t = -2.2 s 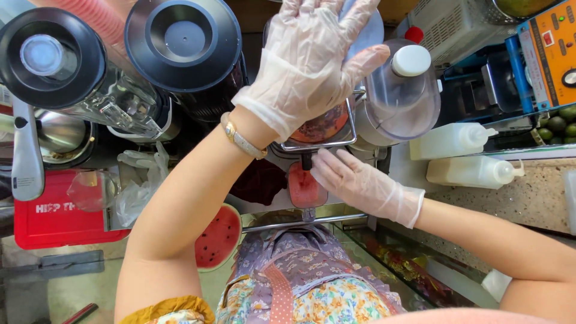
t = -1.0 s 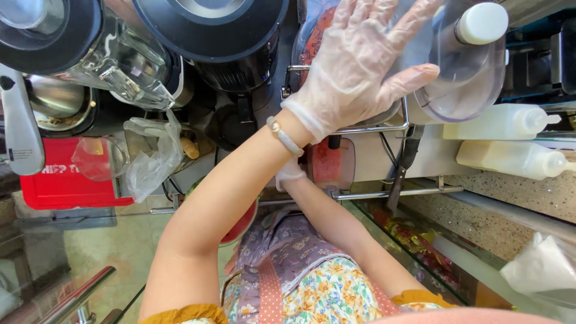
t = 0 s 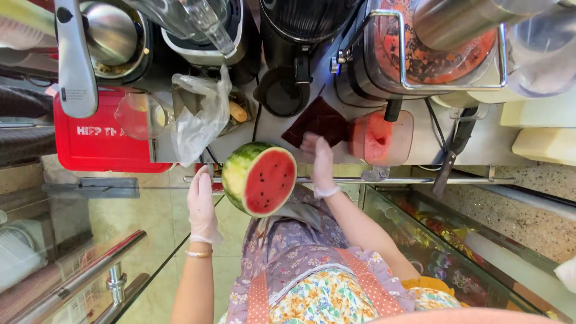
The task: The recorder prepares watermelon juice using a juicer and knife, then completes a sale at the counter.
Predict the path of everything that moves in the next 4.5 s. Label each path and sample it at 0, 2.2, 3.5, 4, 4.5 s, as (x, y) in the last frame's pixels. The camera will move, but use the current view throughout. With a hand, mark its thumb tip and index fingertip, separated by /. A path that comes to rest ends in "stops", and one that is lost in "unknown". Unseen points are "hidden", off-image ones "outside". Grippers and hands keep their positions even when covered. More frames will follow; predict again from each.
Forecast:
half watermelon: (261, 179) outside outside outside outside
left hand: (205, 177)/(207, 168) outside outside outside outside
right hand: (322, 136)/(309, 133) outside outside outside outside

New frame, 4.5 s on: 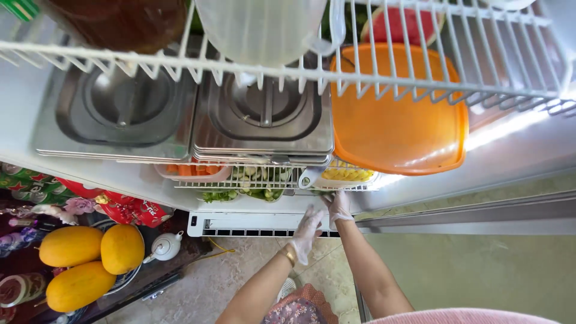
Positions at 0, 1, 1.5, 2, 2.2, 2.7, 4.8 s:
left hand: (321, 213)/(311, 205) outside outside outside unknown
right hand: (340, 181)/(335, 181) outside unknown

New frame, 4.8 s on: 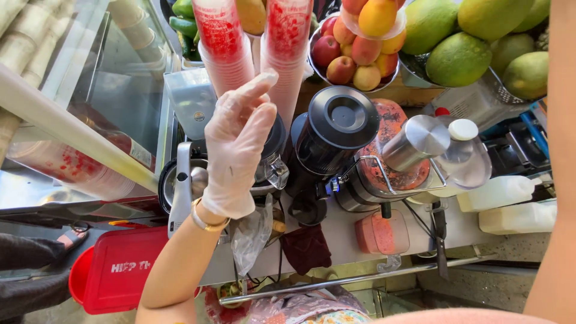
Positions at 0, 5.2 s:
left hand: (271, 110)/(268, 83) (427, 131)/(427, 133)
right hand: (391, 6)/outside (389, 262)/(384, 256)

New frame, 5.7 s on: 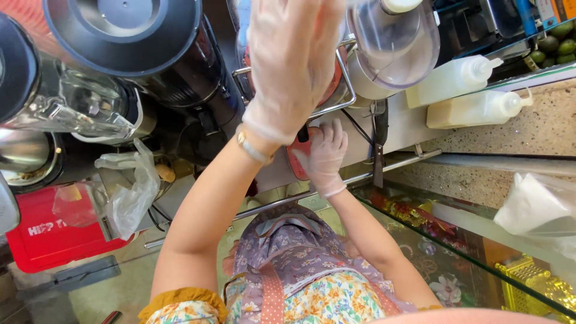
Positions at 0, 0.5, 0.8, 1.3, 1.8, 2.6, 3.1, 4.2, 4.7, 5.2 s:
clear juice pitcher: (304, 157) (303, 155) (309, 153) (319, 166) (336, 194) (319, 193) (298, 194) (280, 192) (285, 200) (327, 190)
clear plastic cup: hidden (227, 199) (262, 181) (270, 171) (286, 178) (280, 181) (284, 176) (272, 180) (270, 180) (278, 178)
right hand: (295, 149)/(316, 129) (307, 142)/(313, 131) (326, 169)/(332, 168) (338, 185)/(333, 191) (355, 196)/(363, 201) (331, 189)/(351, 188) (310, 191)/(332, 192) (295, 209)/(316, 209) (297, 222)/(318, 225) (348, 191)/(343, 202)

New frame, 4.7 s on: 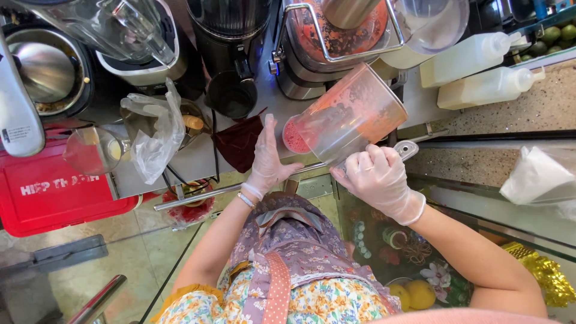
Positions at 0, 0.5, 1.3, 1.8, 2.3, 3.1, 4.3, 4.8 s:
clear juice pitcher: (351, 113) (365, 135) (417, 73) (451, 33) (451, 33) (451, 33) hidden hidden
clear plastic cup: (298, 134) (301, 134) (437, 65) outside outside outside outside outside
left hand: (302, 166)/(268, 116) (312, 148)/(300, 99) (475, 100)/outside outside outside outside (523, 2)/outside (471, 36)/(432, 31)
right hand: (335, 164)/(360, 164) (373, 149)/(367, 162) (461, 43)/(471, 30) (421, 69)/(425, 52) (484, 3)/(487, 10) (440, 49)/(446, 37) outside unknown

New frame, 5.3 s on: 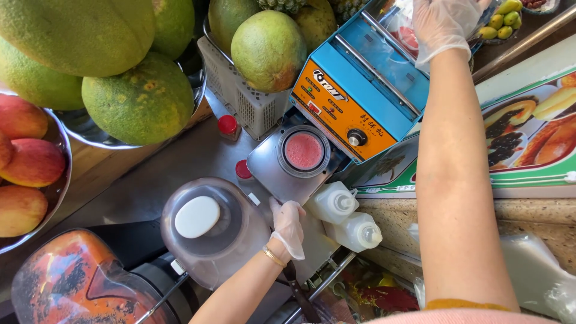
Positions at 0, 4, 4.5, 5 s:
metal cup sealer tray: (292, 163) hidden (308, 159) (308, 159)
left hand: (300, 211)/(275, 195) outside outside outside

